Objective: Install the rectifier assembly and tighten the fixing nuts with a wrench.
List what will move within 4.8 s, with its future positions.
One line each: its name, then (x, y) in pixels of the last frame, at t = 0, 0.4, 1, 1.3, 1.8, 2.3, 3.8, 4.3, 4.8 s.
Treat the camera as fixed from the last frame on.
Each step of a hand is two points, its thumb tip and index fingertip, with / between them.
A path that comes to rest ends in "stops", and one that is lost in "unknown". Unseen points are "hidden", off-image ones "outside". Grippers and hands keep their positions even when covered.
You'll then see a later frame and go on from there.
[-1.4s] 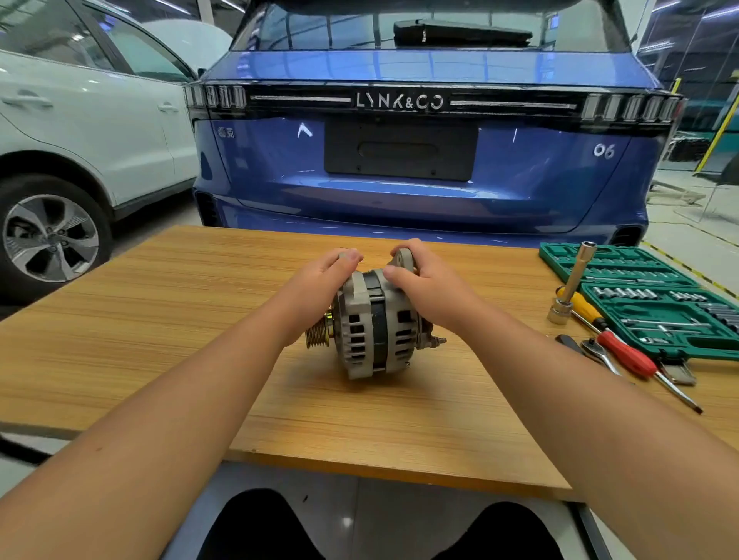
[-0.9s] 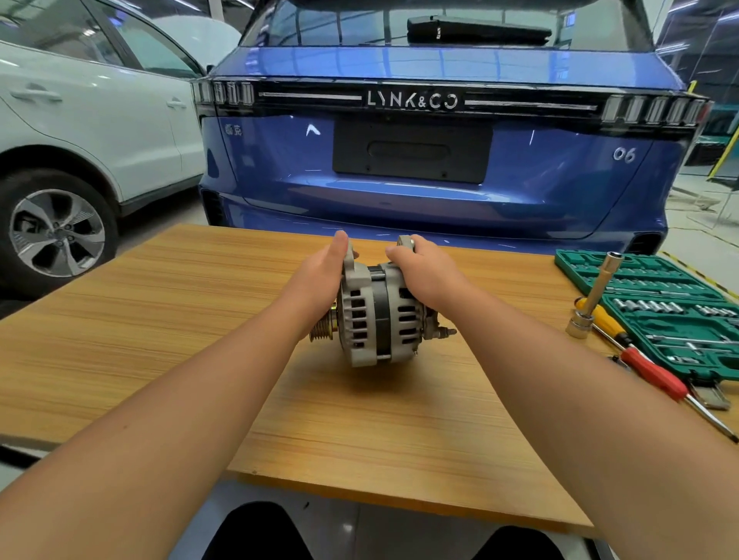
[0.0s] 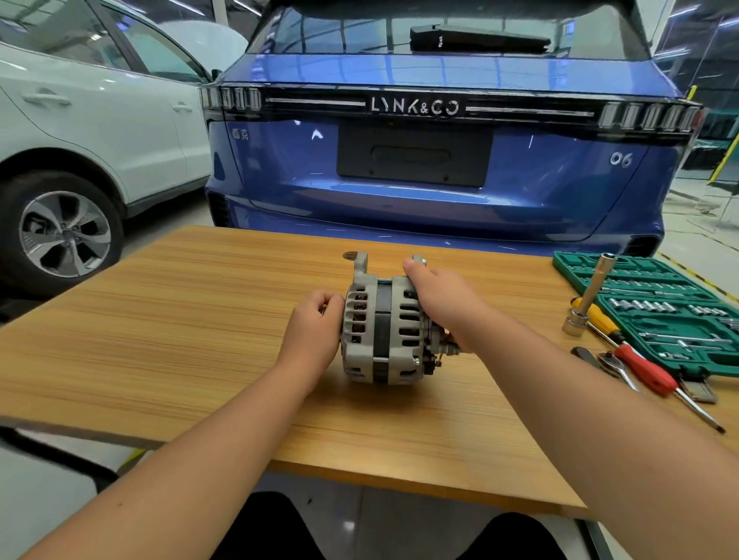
silver car alternator: (386, 328) (387, 341) (393, 325) (394, 303) (396, 288) (403, 314) (414, 340) (405, 324) (409, 325)
left hand: (337, 294)/(349, 307) (356, 324)/(347, 304) (366, 296)/(364, 301) (371, 250)/(369, 275) (364, 230)/(368, 255) (366, 276)/(372, 280) (389, 333)/(368, 288) (367, 276)/(384, 306) (373, 269)/(376, 314)
right hand: (407, 256)/(403, 292) (396, 313)/(406, 261) (410, 263)/(404, 250) (409, 241)/(404, 259) (400, 243)/(399, 244) (415, 254)/(420, 284) (456, 332)/(443, 299) (460, 300)/(433, 301) (461, 292)/(429, 317)

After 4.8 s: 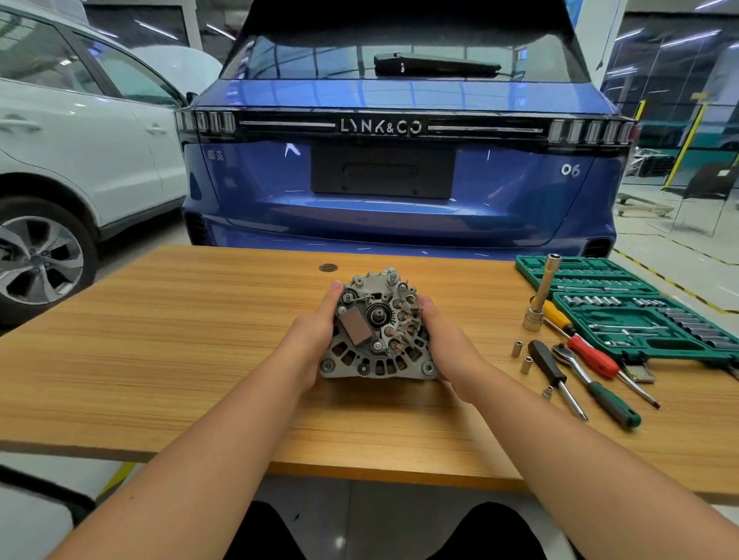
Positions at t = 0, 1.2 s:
right hand: (420, 293)/(397, 319) (419, 284)/(411, 327)

